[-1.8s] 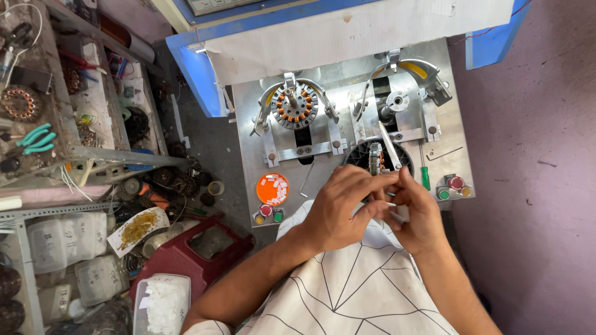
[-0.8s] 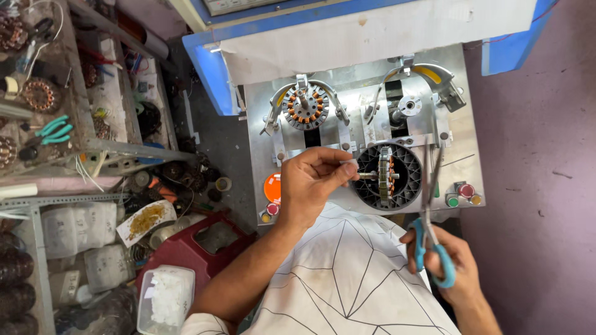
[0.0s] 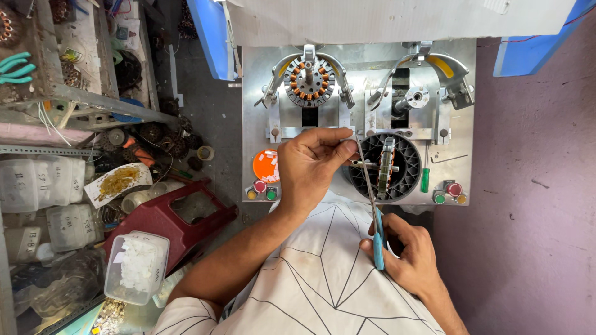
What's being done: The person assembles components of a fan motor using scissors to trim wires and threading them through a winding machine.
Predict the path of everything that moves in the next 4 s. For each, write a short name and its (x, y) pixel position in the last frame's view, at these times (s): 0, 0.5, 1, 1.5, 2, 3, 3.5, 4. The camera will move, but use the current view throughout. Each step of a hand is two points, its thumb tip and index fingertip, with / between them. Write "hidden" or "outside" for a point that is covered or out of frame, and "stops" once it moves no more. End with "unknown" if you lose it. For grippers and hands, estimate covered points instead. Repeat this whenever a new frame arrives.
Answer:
blue-handled scissors: (374, 210) (375, 208) (421, 175) (412, 161) stops
small white insulation strip: (354, 138) (355, 140) (371, 162) (392, 194) (402, 189) (419, 180) (399, 169) hidden
left hand: (351, 145)/(349, 134) (355, 147)/(352, 137) (366, 167)/(368, 156) (390, 192)/(388, 188) (397, 192)/(399, 186) (403, 197)/(398, 138) (395, 199)/(389, 141) (385, 190)/(380, 171)
right hand: (363, 244)/(376, 235) (366, 243)/(377, 240) (400, 201)/(426, 202) (401, 197)/(404, 188) (403, 195)/(407, 191) (424, 184)/(428, 173) (403, 173)/(404, 166) (397, 174)/(398, 167)

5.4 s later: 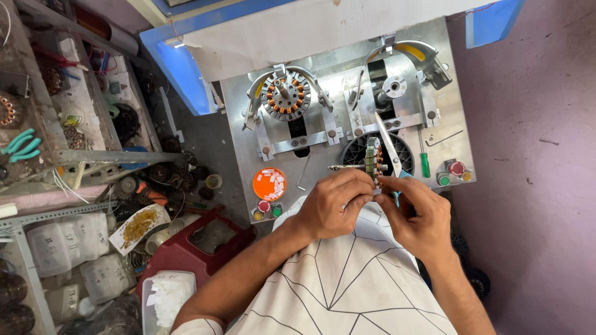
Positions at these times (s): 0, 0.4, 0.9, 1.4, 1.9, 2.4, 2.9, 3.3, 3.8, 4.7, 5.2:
blue-handled scissors: (396, 163) (396, 163) (396, 163) (396, 163) (396, 163) (396, 163) (396, 163) (398, 162) (414, 193) (358, 205) (362, 203)
small white insulation strip: (377, 192) (379, 164) hidden hidden hidden hidden hidden hidden hidden hidden hidden
small white insulation strip: hidden hidden hidden hidden hidden hidden (383, 197) (345, 191) (337, 164) (322, 142) (324, 146)
left hand: (369, 198)/(369, 194) (368, 175)/(363, 160) (365, 173)/(364, 163) (360, 170)/(363, 164) (362, 176)/(364, 170) (385, 215)/(382, 189) (375, 197)/(372, 193) (336, 192)/(339, 185) (333, 166)/(333, 159) (321, 150)/(320, 140) (322, 152)/(322, 142)
right hand: (379, 196)/(383, 187) (383, 170)/(385, 160) (376, 164)/(380, 159) (377, 169)/(380, 164) (378, 175)/(378, 166) (427, 151)/(381, 161) (416, 153)/(380, 171) (392, 190)/(410, 180) (399, 210)/(405, 209) (351, 243)/(368, 234) (356, 244)/(371, 235)

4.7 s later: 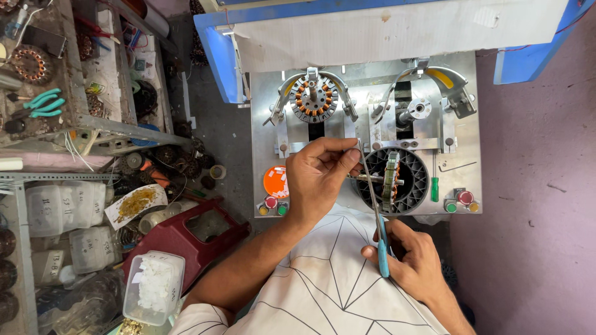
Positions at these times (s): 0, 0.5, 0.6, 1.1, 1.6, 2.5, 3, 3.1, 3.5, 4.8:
blue-handled scissors: (377, 214) (381, 213) (383, 213) (414, 186) (406, 182) stops
copper-wound stator with shaft: (390, 180) (390, 180) (390, 180) (390, 180) (390, 180) (390, 180) (387, 188) (389, 189) (392, 192) (392, 184)
small white insulation strip: (359, 145) (360, 149) (360, 150) (377, 175) (392, 198) (391, 191) (400, 189) (398, 190) hidden (398, 185)
left hand: (356, 153)/(355, 143) (357, 156)/(357, 146) (358, 157)/(359, 146) (382, 187)/(382, 187) (386, 196)/(382, 192) (386, 195)/(385, 191) (392, 222)/(390, 155) (394, 223)/(391, 158) (397, 223)/(393, 155) (389, 199)/(386, 180)
right hand: (365, 251)/(382, 245) (370, 252)/(385, 246) (373, 253)/(386, 247) (402, 218)/(411, 206) (398, 206)/(402, 199) (396, 198)/(399, 187) (405, 195)/(407, 186) (403, 195)/(406, 187) (403, 192)/(404, 187) (399, 191)/(402, 175)

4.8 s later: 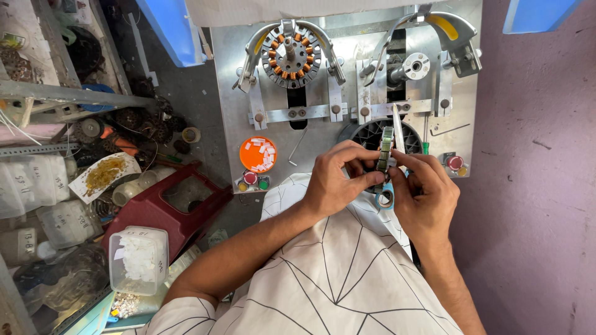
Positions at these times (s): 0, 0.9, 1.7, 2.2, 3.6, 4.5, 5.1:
blue-handled scissors: (400, 149) (400, 149) (400, 149) (400, 149) (416, 180) (369, 207) (418, 165)
small white insulation strip: hidden hidden hidden hidden (355, 148) (340, 136) (349, 151)
left hand: (381, 178)/(379, 157) (370, 170)/(377, 157) (370, 172)/(374, 164) (378, 184)/(381, 167) (357, 155)/(356, 142) (340, 146)/(338, 134) (349, 161)/(353, 147)
right hand: (393, 169)/(397, 151) (390, 163)/(393, 158) (393, 171)/(396, 163) (428, 161)/(409, 163) (399, 212)/(406, 213) (364, 242)/(373, 230) (397, 201)/(419, 195)

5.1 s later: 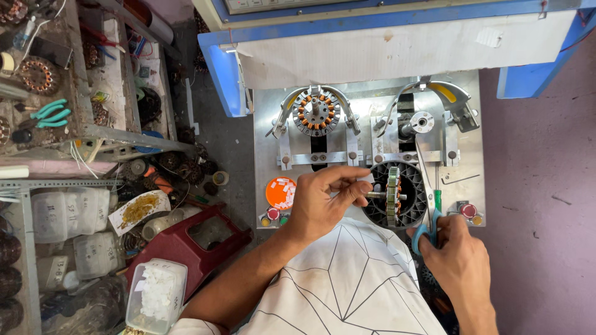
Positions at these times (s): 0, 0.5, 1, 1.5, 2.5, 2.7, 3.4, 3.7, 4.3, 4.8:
blue-handled scissors: (430, 198) (416, 189) stops
copper-wound stator with shaft: (393, 195) (393, 195) (393, 195) (393, 195) (396, 192) (396, 183) (395, 194) stops
small white insulation strip: (366, 178) (405, 213) (403, 215) (399, 220) hidden hidden hidden hidden hidden hidden
left hand: (366, 185)/(369, 175) (397, 211)/(395, 207) (402, 216)/(401, 210) (391, 222)/(396, 219) (397, 227)/(396, 166) (392, 208)/(384, 182) (385, 197)/(388, 192) (386, 197)/(388, 195) (385, 202)/(387, 195) (386, 204)/(389, 196)
right hand: (413, 236)/(434, 232) (406, 221)/(407, 213) (406, 221)/(412, 216) (397, 227)/(405, 215) (404, 202)/(403, 193) (401, 196)/(404, 190) (400, 200)/(404, 195) (401, 202)/(403, 192) (405, 203)/(405, 196) (408, 205)/(405, 200)

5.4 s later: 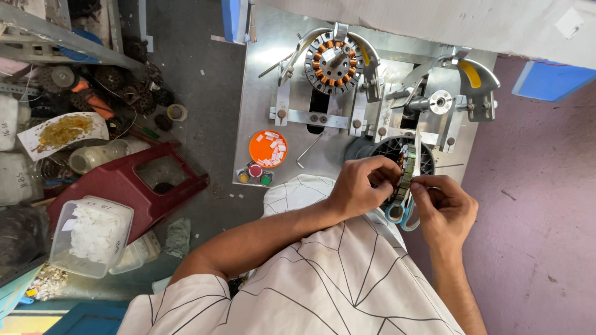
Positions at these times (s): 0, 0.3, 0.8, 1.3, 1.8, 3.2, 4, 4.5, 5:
blue-handled scissors: (416, 171) (416, 171) (416, 171) (416, 171) (416, 171) (424, 215) (394, 201) (398, 201) (426, 169)
copper-wound stator with shaft: (405, 175) (409, 171) (406, 168) (420, 162) stops
small white insulation strip: hidden hidden hidden hidden hidden (442, 138) (419, 128) (425, 129) (432, 168)
left hand: (393, 183)/(397, 174) (403, 203)/(395, 179) (399, 202)/(397, 177) (415, 239)/(421, 216) (410, 241)/(410, 233) (443, 143)/(441, 130) (417, 133)/(414, 121) (422, 139)/(418, 126) (425, 164)/(422, 161)
right hand: (415, 184)/(417, 179) (409, 191)/(419, 183) (399, 192)/(412, 178) (464, 191)/(405, 182) (446, 191)/(398, 187) (403, 260)/(402, 238) (376, 236)/(387, 227) (383, 239)/(391, 229) (407, 198)/(427, 191)

